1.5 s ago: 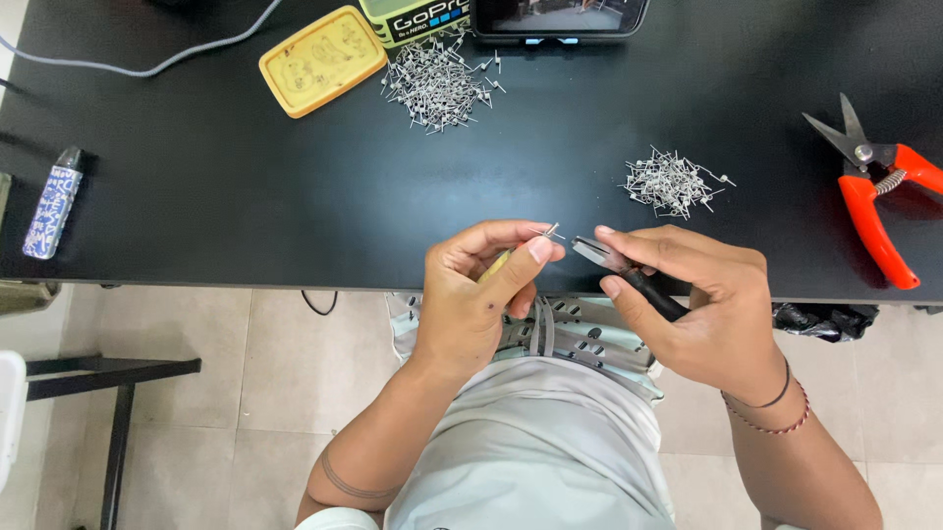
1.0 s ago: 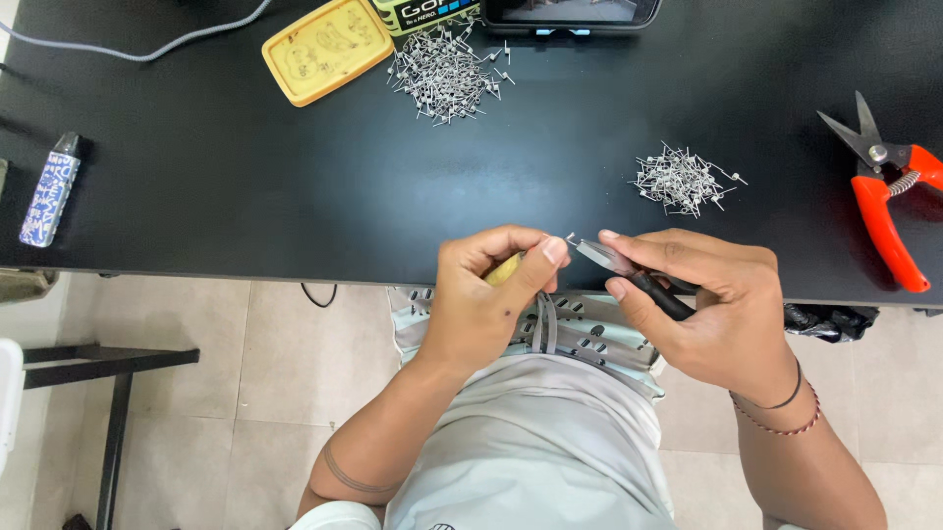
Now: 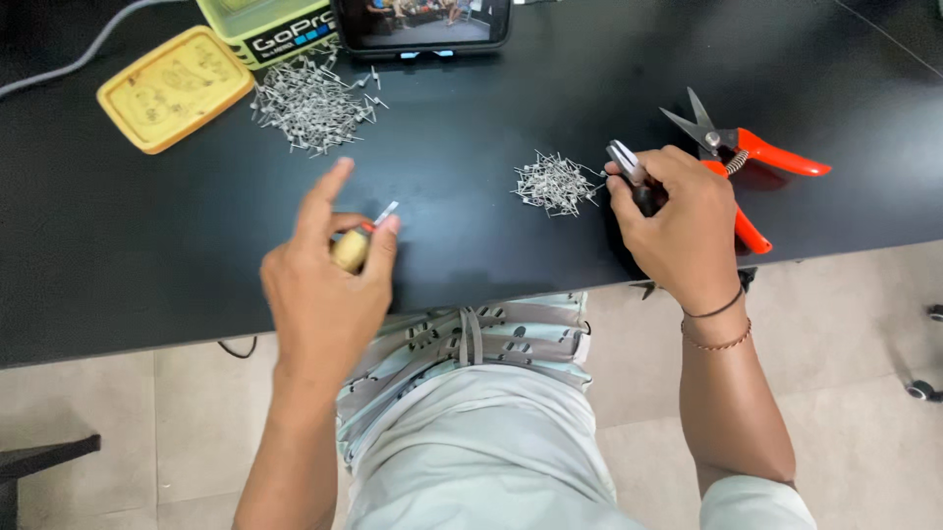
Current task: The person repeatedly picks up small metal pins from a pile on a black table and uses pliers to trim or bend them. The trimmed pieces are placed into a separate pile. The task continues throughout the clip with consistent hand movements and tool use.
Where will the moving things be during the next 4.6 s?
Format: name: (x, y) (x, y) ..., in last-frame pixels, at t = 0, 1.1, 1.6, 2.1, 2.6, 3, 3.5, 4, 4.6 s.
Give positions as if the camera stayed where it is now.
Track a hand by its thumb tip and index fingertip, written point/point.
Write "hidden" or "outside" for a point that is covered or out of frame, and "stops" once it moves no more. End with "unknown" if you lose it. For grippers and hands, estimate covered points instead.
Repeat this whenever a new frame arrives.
black-handled pliers: (639, 183) (517, 281) (504, 289) (505, 287) (503, 283) (500, 282) (511, 277) (515, 273) (521, 277)
yellow-handled awl: (358, 241) (389, 289) (376, 297) (385, 284) (369, 290) (380, 290) (395, 287) (406, 270) (410, 284)
small metal pin: (603, 174) (429, 252) (415, 261) (426, 254) (406, 245) (416, 249) (429, 241) (438, 238) (450, 248)
left hand: (389, 221)/(345, 163) (425, 259)/(438, 245) (419, 268)/(432, 251) (423, 254)/(425, 266) (404, 258)/(422, 239) (423, 271)/(427, 244) (423, 244)/(422, 227) (426, 247)/(429, 227) (441, 257)/(439, 245)
right hand: (618, 177)/(634, 204) (500, 304)/(494, 258) (479, 292)/(470, 252) (481, 296)/(472, 250) (479, 284)/(472, 247) (472, 284)/(465, 247) (490, 284)/(481, 246) (495, 281)/(487, 245) (497, 284)/(490, 249)

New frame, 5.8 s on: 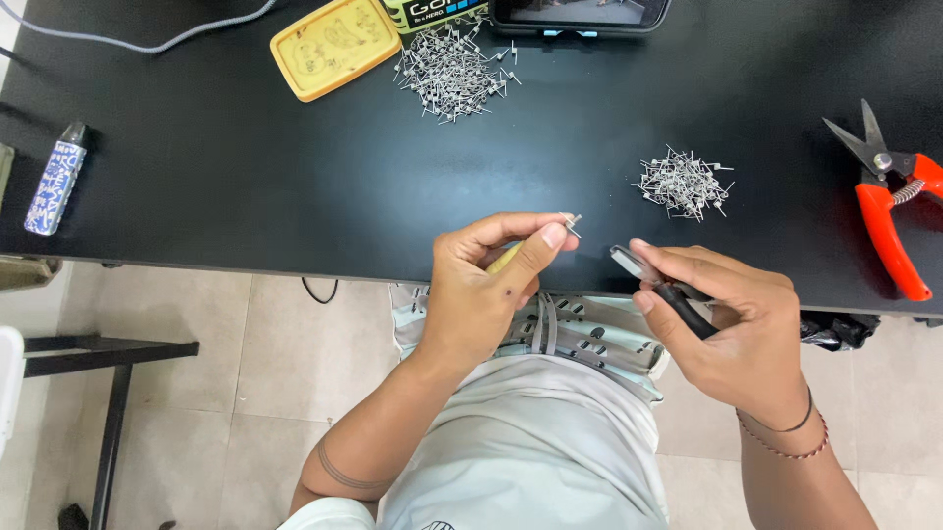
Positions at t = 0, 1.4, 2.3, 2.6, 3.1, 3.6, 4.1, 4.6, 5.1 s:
black-handled pliers: (665, 289) (690, 249) (620, 279) (620, 280) (615, 279) (614, 279) (611, 274) (619, 275) (626, 278)
yellow-handled awl: (511, 256) (550, 274) (496, 260) (503, 264) (504, 259) (489, 255) (500, 258) (506, 246) (503, 247)
small metal pin: hidden (617, 231) (551, 231) (558, 238) (558, 237) (541, 221) (553, 226) (550, 215) (560, 226)
left hand: (555, 231)/(569, 225) (593, 264)/(608, 224) (544, 240)/(547, 227) (550, 248)/(553, 233) (544, 233)/(541, 248) (529, 233)/(544, 219) (544, 242)/(550, 219) (535, 220)/(528, 208) (545, 236)/(552, 215)
right hand: (637, 292)/(635, 248) (620, 232)/(628, 228) (588, 277)/(591, 234) (588, 280)/(592, 235) (589, 285)/(587, 241) (586, 275)/(589, 234) (583, 274)/(584, 232) (595, 282)/(589, 239) (602, 283)/(593, 244)

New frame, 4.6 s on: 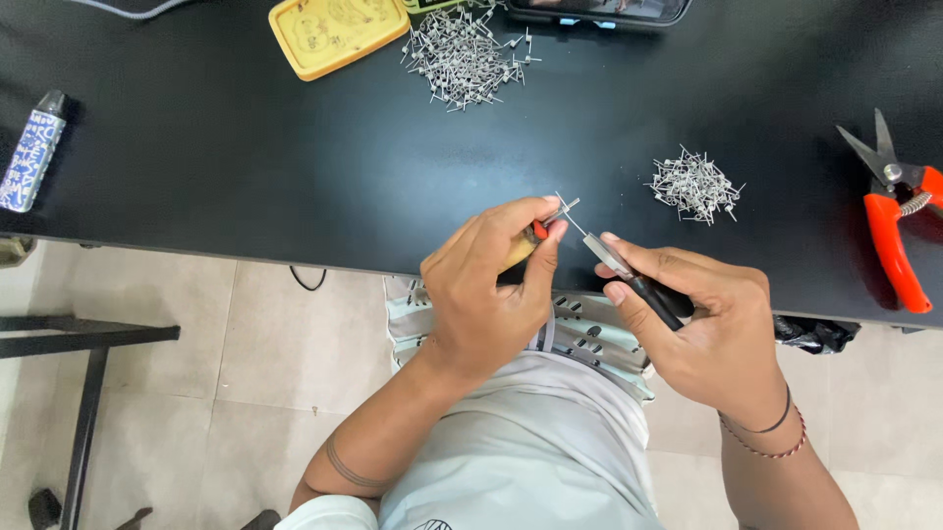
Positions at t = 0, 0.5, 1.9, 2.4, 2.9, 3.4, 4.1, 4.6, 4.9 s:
black-handled pliers: (635, 280) (642, 282) (651, 286) (656, 293) (659, 293) (660, 291) (806, 251) (770, 225) (782, 220)
yellow-handled awl: (523, 246) (516, 246) (541, 266) (539, 279) (539, 270) (542, 260) (490, 210) (562, 259) (558, 264)
small metal pin: (569, 215) (576, 227) (597, 238) (596, 256) (600, 248) (603, 237) hidden hidden hidden
left hand: (554, 220)/(549, 207) (561, 236)/(567, 215) (586, 247)/(587, 233) (588, 272)/(595, 241) (585, 255)/(598, 246) (593, 242)/(598, 236) (523, 194)/(489, 113) (598, 253)/(597, 207) (601, 259)/(601, 221)
right hand: (609, 286)/(605, 241) (616, 287)/(609, 246) (623, 288)/(613, 251) (628, 295)/(621, 258) (628, 294)/(621, 256) (631, 294)/(622, 253) (778, 228)/(766, 234) (737, 208)/(764, 234) (753, 204)/(755, 205)

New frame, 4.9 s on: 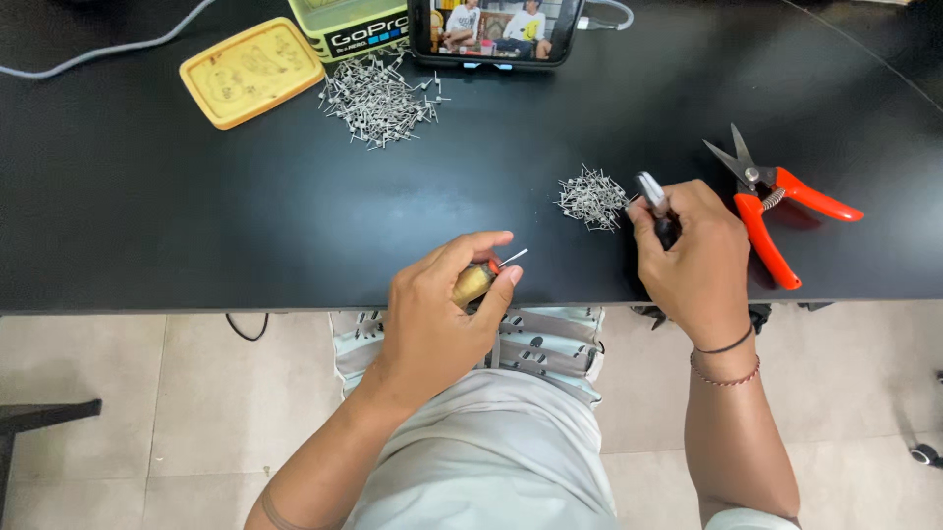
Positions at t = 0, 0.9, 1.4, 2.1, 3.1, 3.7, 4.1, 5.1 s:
black-handled pliers: (666, 222) (598, 279) (561, 289) (561, 291) (571, 289) (567, 288) (568, 284) (581, 290)
yellow-handled awl: (477, 280) (474, 291) (441, 284) (452, 282) (452, 278) (457, 281) (461, 275) (479, 282)
small metal pin: (631, 202) (533, 264) (497, 252) (510, 255) (499, 240) (509, 246) (508, 239) (521, 249)
left hand: (514, 271)/(510, 237) (526, 274)/(530, 262) (483, 256)/(491, 253) (496, 257)/(506, 287) (498, 268)/(499, 241) (505, 267)/(506, 241) (491, 241)/(498, 228) (506, 252)/(510, 243)
right hand: (642, 210)/(644, 212) (548, 276)/(573, 254) (534, 289)/(529, 247) (534, 292)/(531, 253) (544, 288)/(545, 246) (541, 288)/(538, 249) (546, 293)/(538, 252) (556, 292)/(545, 258)

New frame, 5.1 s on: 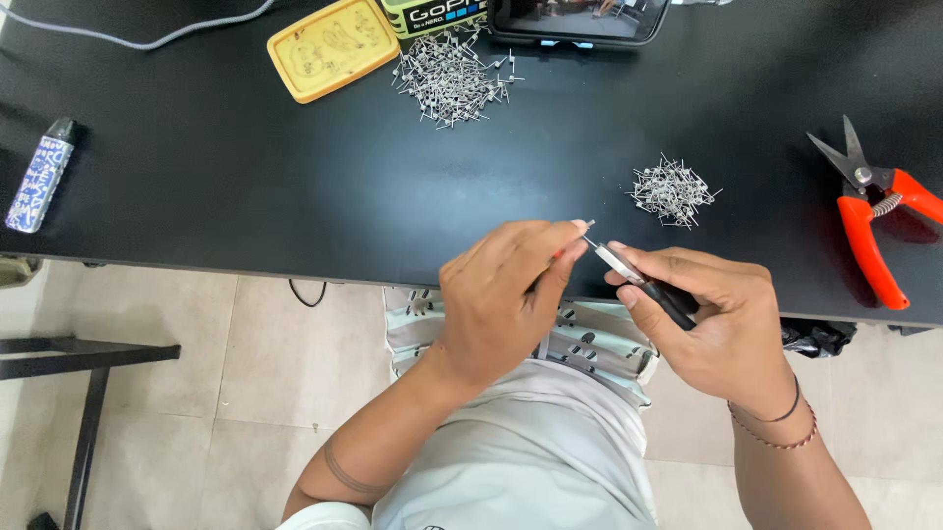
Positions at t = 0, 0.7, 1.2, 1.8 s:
yellow-handled awl: (541, 269) (545, 274) (536, 305) (527, 275)
left hand: (572, 241)/(578, 232) (569, 245)/(584, 239) (560, 266)/(582, 261) (572, 255)/(580, 247)

